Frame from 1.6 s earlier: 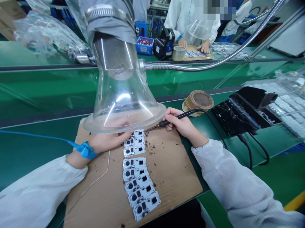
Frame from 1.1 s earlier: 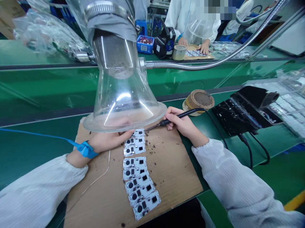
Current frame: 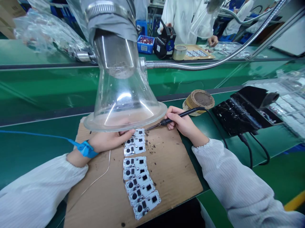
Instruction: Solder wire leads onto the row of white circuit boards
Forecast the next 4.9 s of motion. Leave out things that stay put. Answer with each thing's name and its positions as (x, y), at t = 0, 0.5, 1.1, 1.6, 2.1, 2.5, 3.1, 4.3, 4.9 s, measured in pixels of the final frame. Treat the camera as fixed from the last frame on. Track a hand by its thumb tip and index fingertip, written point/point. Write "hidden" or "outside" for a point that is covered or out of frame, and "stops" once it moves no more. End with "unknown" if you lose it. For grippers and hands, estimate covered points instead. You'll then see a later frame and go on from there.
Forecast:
black soldering iron: (171, 120) (192, 116) (222, 125) (154, 119) (153, 123) (152, 123) (152, 123) (150, 128) (149, 129)
thin silver solder wire: (110, 155) (110, 153) (94, 152) (88, 155) (88, 155) (88, 156) (88, 156) (88, 161) (89, 161)
left hand: (133, 131)/(130, 133) (133, 128)/(128, 132) (117, 124)/(116, 125) (111, 131)/(108, 132) (111, 130)/(108, 133) (112, 130)/(108, 133) (112, 130)/(108, 133) (112, 138)/(108, 141) (113, 138)/(109, 141)
right hand: (166, 113)/(168, 119) (191, 108)/(188, 114) (211, 117)/(211, 115) (147, 112)/(156, 116) (147, 119)/(149, 121) (146, 120)/(147, 123) (147, 119)/(147, 122) (144, 124)/(146, 129) (142, 127)/(144, 130)

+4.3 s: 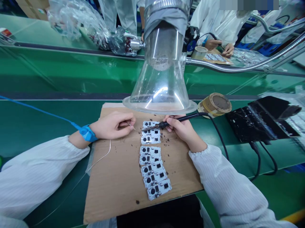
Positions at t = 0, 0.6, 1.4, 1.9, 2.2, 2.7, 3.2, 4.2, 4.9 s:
black soldering iron: (169, 123) (168, 124) (169, 123) (169, 123) (169, 126) (167, 129) (167, 129) (168, 128) (166, 135)
thin silver solder wire: (111, 143) (111, 143) (111, 144) (112, 148) (104, 154) (105, 154) (105, 155) (105, 155) (106, 161)
left hand: (132, 126)/(128, 128) (133, 126)/(129, 129) (134, 126)/(129, 128) (133, 128)/(132, 131) (128, 134)/(124, 135) (128, 135)/(124, 138) (130, 135)/(126, 138) (130, 135)/(126, 138) (128, 142)/(122, 147)
right hand: (164, 118)/(164, 123) (163, 120)/(163, 124) (164, 119)/(163, 123) (165, 118)/(165, 122) (164, 121)/(165, 125) (162, 125)/(163, 128) (161, 126)/(162, 129) (162, 124)/(163, 127) (162, 133)/(162, 134)

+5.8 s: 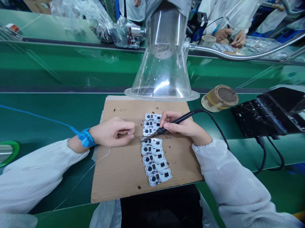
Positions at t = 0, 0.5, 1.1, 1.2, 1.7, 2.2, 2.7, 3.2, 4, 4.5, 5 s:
black soldering iron: (167, 127) (167, 127) (167, 127) (167, 127) (168, 127) (168, 127) (168, 127) (168, 127) (173, 122) (255, 119) (205, 155)
left hand: (132, 134)/(126, 138) (133, 135)/(126, 138) (133, 135)/(127, 139) (133, 135)/(126, 139) (133, 135)/(127, 139) (134, 135)/(128, 138) (134, 136)/(127, 139) (134, 136)/(126, 139) (132, 130)/(126, 134) (133, 129)/(126, 133) (134, 127)/(126, 131)
right hand: (162, 125)/(162, 128) (162, 125)/(162, 127) (162, 126)/(162, 128) (162, 126)/(162, 128) (162, 125)/(163, 127) (161, 125)/(163, 127) (161, 125)/(162, 127) (161, 125)/(162, 127) (168, 117)/(169, 121) (249, 111)/(246, 110) (187, 175)/(191, 152)

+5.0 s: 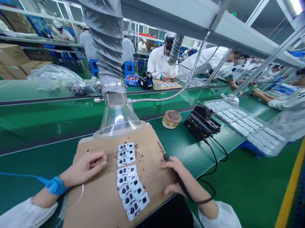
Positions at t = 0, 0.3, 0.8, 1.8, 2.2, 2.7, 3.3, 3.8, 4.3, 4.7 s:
black soldering iron: (171, 165) (164, 170) (165, 163) (146, 170) (147, 170) (146, 171) (146, 171) (145, 172) (145, 171) (148, 169)
thin silver solder wire: (83, 187) (86, 184) (93, 171) (84, 182) stops
brown cardboard sheet: (121, 175) (121, 174) (124, 167) (119, 161) stops
left hand: (106, 160)/(100, 167) (107, 157)/(101, 164) (113, 145)/(109, 149) (106, 161)/(103, 163) stops
right hand: (162, 190)/(161, 166) (157, 211)/(154, 174) (155, 190)/(156, 163) (142, 174)/(140, 166) (143, 172)/(141, 167) (142, 174)/(140, 168) (142, 173)/(140, 168) (140, 173)/(139, 169) (140, 173)/(139, 169) (144, 169)/(142, 165)

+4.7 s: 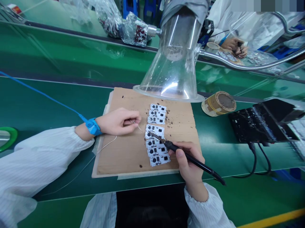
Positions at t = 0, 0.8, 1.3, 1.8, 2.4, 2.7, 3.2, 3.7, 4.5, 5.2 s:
black soldering iron: (180, 151) (180, 162) (179, 162) (179, 162) (182, 161) (186, 165) (183, 168) (185, 167) (187, 167) (188, 177)
thin silver solder wire: (116, 137) (104, 148) (104, 148) (103, 148) (136, 139) (104, 152) (104, 153) (104, 153) (137, 147) (141, 154)
left hand: (136, 124)/(134, 127) (134, 136)/(132, 139) (135, 137)/(133, 139) (135, 137)/(134, 139) (137, 142)/(135, 145) (136, 143)/(134, 146) (138, 144)/(135, 148) (139, 145)/(135, 148) (139, 149)/(135, 153) (141, 155)/(137, 159)
right hand: (174, 149)/(173, 145) (175, 158)/(173, 155) (172, 158)/(170, 155) (173, 158)/(171, 154) (177, 157)/(174, 154) (181, 160)/(178, 158) (178, 164)/(175, 162) (180, 162)/(177, 161) (183, 164)/(179, 162) (185, 171)/(180, 171)

